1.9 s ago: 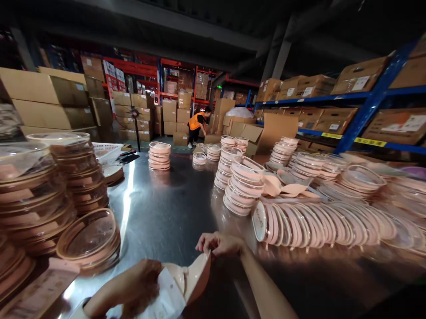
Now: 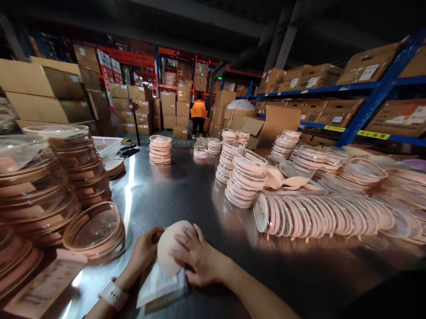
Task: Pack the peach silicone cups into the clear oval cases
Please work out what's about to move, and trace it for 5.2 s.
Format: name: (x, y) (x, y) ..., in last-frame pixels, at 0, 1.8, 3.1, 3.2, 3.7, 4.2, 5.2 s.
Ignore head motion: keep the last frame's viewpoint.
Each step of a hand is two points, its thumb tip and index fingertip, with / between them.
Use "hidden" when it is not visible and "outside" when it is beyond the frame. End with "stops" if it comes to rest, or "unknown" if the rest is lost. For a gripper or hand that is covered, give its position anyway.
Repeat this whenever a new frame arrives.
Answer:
peach silicone bra cups: (176, 248) (171, 235) (160, 260) (159, 256) (162, 231) (165, 248) (173, 288)
white packet with yellow label: (160, 285) (165, 206) (198, 216) (185, 226) (201, 219) (195, 226) (185, 240)
left hand: (164, 241)/(166, 234) (161, 236)/(165, 226) (160, 241)/(168, 218) (159, 238)/(167, 218) (153, 237)/(161, 228) (156, 223)/(164, 231) (183, 247)/(185, 230)
right hand: (182, 278)/(168, 252) (177, 212)/(174, 210) (199, 218)/(195, 222) (187, 233)/(191, 243) (195, 230)/(191, 231) unknown

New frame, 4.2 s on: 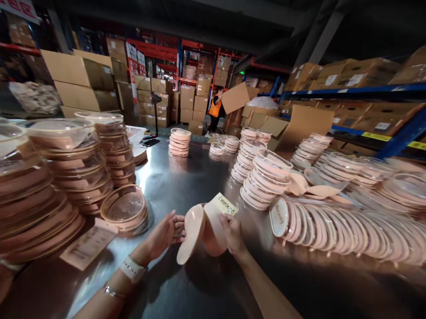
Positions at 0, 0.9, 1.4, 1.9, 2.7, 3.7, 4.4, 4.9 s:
peach silicone bra cups: (185, 235) (190, 271) (186, 217) (209, 217) (219, 210) (188, 234) (194, 225) (193, 214)
white packet with yellow label: (213, 220) (203, 231) hidden hidden hidden hidden hidden hidden
clear oval case with peach trim: (124, 210) (124, 210) (124, 210) (124, 210) (169, 210) (181, 254) (193, 226) (193, 216)
left hand: (177, 210)/(183, 219) (201, 236)/(202, 222) (189, 224)/(189, 220) (167, 216)/(169, 211) (166, 219)/(177, 217) (188, 243)/(192, 217) (186, 232)/(188, 219) (183, 226)/(178, 204)

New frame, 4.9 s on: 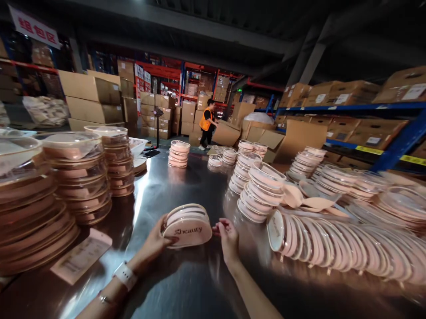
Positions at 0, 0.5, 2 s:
peach silicone bra cups: (188, 225) (197, 229) hidden
clear oval case with peach trim: (188, 227) (195, 231) outside
left hand: (178, 238)/(174, 214) (186, 251)/(187, 232) outside
right hand: (215, 223)/(210, 225) (197, 246)/(187, 269) (190, 257)/(193, 269)

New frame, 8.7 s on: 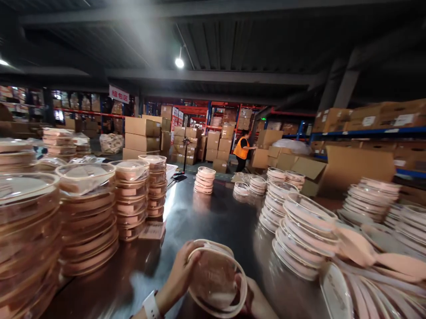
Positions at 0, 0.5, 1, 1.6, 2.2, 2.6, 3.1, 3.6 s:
clear oval case with peach trim: (216, 277) (219, 286) (183, 230) (214, 262) (206, 251) (194, 236) (180, 231) (180, 231)
peach silicone bra cups: (216, 279) (219, 290) (241, 260) (241, 258) (237, 256) (225, 253) (226, 254) (211, 271)
left hand: (201, 250)/(208, 247) (200, 255)/(207, 252) (164, 225)/(174, 225) (195, 242)/(197, 242) (193, 241)/(201, 246) (181, 246)/(190, 240) (199, 264)/(200, 262) (208, 280)/(206, 261)
right hand: (234, 276)/(228, 283) (227, 289)/(222, 289) (250, 263)/(251, 266) (236, 282)/(236, 251) (244, 285)/(241, 258) (236, 286)/(231, 260) (240, 278)/(231, 257) (224, 285)/(221, 257)

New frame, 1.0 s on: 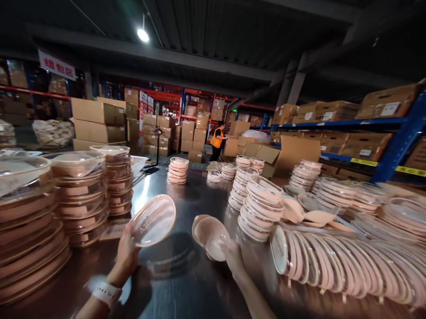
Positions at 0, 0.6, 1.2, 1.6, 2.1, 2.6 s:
clear oval case with peach trim: (153, 222) (185, 245) (178, 236) (166, 224) (150, 223) (150, 223)
peach silicone bra cups: (211, 237) (210, 235) (206, 234) (197, 234) (198, 234) (184, 253)
left hand: (131, 220)/(143, 218) (166, 230)/(169, 230) (164, 230)/(173, 233) (152, 237)/(162, 230) (172, 250)/(174, 247) (181, 261)/(178, 246)
right hand: (218, 238)/(220, 240) (205, 257)/(205, 230) (212, 257)/(209, 236) (207, 259)/(203, 238) (211, 251)/(203, 236) (196, 261)/(193, 239)

